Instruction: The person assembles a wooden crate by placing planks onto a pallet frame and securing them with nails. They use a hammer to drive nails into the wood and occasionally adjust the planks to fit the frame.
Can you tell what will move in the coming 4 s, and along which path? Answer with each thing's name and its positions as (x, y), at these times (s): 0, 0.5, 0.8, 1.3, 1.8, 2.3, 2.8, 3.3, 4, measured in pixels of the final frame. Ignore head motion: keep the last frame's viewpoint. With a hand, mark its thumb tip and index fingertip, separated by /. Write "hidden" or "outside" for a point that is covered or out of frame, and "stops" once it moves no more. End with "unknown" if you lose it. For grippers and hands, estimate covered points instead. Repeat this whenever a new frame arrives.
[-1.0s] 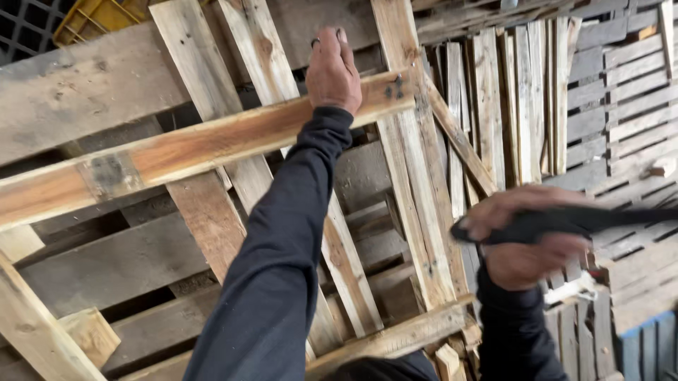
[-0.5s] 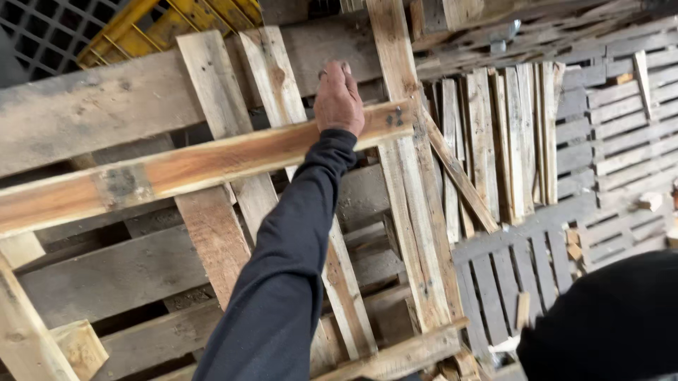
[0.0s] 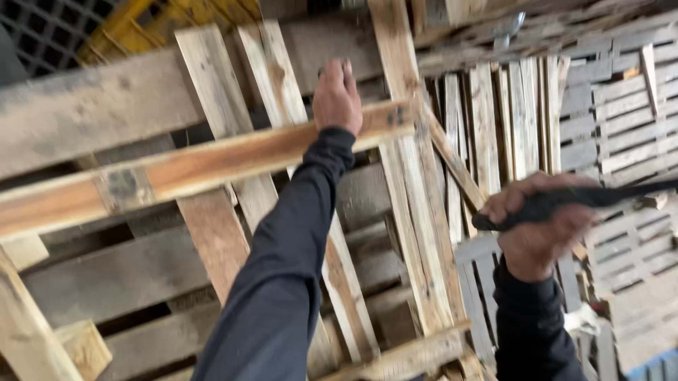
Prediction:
claw hammer with black handle: (604, 197) (432, 158) (420, 168) (242, 167) (151, 199) (156, 211) (129, 213) (17, 209) (78, 174)
small metal nail: hidden hidden hidden (81, 252) outside outside outside outside hidden
left hand: (350, 63)/(346, 69) (348, 56)/(340, 69) (294, 38)/(302, 46) (84, 255)/(95, 251) outside outside outside (4, 190)/outside (1, 175)/outside
right hand: (550, 221)/(512, 194) (429, 196)/(427, 185) (420, 217)/(411, 226) (248, 197)/(265, 205) (164, 235)/(184, 242) (161, 257)/(187, 259) (127, 265)/(162, 258) (30, 290)/(71, 266) (106, 222)/(141, 225)

